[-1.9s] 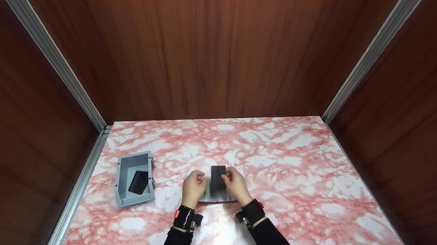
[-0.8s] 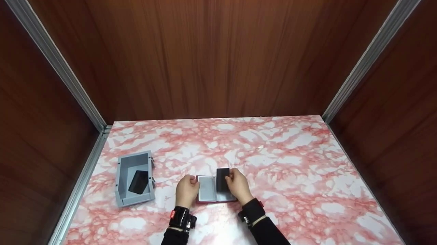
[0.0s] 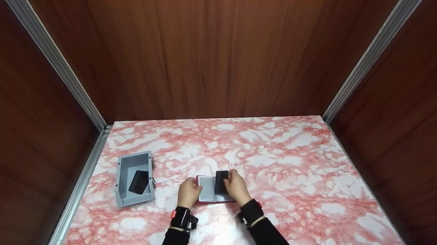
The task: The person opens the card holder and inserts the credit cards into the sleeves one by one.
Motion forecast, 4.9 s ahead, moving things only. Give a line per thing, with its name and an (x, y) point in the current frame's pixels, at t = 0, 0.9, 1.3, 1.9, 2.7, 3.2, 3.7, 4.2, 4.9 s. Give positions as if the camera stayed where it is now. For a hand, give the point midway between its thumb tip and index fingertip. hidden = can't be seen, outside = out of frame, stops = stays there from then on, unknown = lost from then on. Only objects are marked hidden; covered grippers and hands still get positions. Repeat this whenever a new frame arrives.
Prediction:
black card: (221, 182) (219, 185) (218, 186) (218, 186) (220, 185) (218, 187) (216, 188) (211, 188) (207, 189)
right hand: (230, 175) (229, 178) (228, 179) (229, 179) (230, 177) (230, 179) (226, 181) (222, 180) (218, 181)

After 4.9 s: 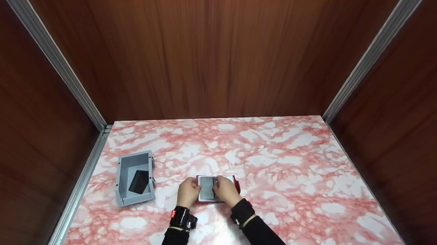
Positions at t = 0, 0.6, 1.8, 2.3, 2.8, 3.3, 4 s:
left hand: (203, 181) (203, 182) (202, 182) (202, 182) (201, 181) (195, 176) (197, 177)
right hand: (218, 181) (220, 180) (233, 176) stops

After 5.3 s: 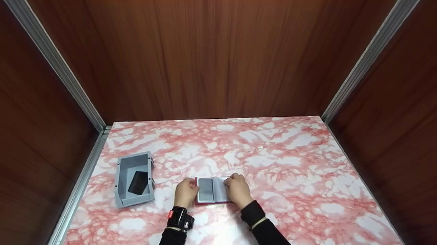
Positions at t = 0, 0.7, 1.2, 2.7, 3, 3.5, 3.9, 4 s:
right hand: (229, 182) (219, 185) (215, 184) (217, 186) (224, 187) (233, 191) (236, 193) (236, 193)

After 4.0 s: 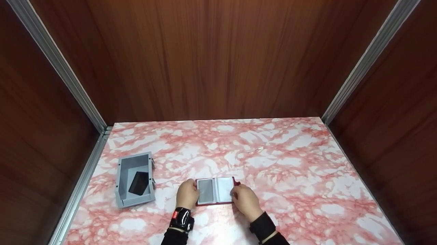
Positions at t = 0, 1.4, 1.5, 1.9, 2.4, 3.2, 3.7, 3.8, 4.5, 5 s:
black card: (139, 183) (139, 183) (139, 183) (139, 183) (139, 183) (139, 183) (145, 176) stops
left hand: (200, 186) (178, 169) (173, 167) (152, 165) (140, 167) (142, 175) stops

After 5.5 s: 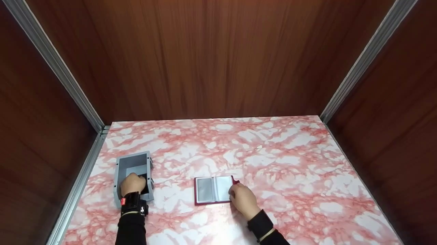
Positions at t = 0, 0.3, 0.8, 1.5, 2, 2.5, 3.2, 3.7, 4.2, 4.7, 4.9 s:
black card: (145, 179) (145, 180) (144, 180) (143, 179) (142, 178) (138, 172) (139, 162) (148, 161) (159, 162) (173, 166) (180, 168)
left hand: (143, 178) (144, 178) (143, 178) (143, 179) (141, 178) (135, 168) (136, 156) (145, 156) (155, 157) (170, 160) (177, 162)
right hand: (235, 193) (235, 193) (235, 194) (235, 193) (235, 193) (235, 194) (235, 193) (235, 193) (235, 193) (234, 186) (234, 181)

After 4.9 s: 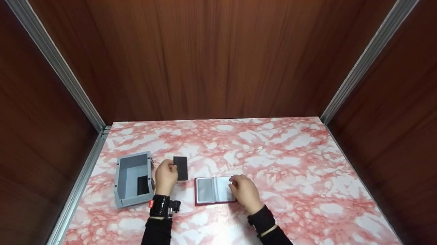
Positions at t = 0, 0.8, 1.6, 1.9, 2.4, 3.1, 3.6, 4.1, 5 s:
black card: (180, 168) (205, 182) (218, 183) (219, 183) (218, 183) (221, 182) (220, 183) stops
left hand: (178, 162) (203, 175) (216, 178) (217, 178) (218, 178) (203, 178) (199, 181) (201, 183) (201, 184)
right hand: (234, 181) (230, 175) (227, 174) (228, 174) (228, 174) (229, 174) (229, 175) stops

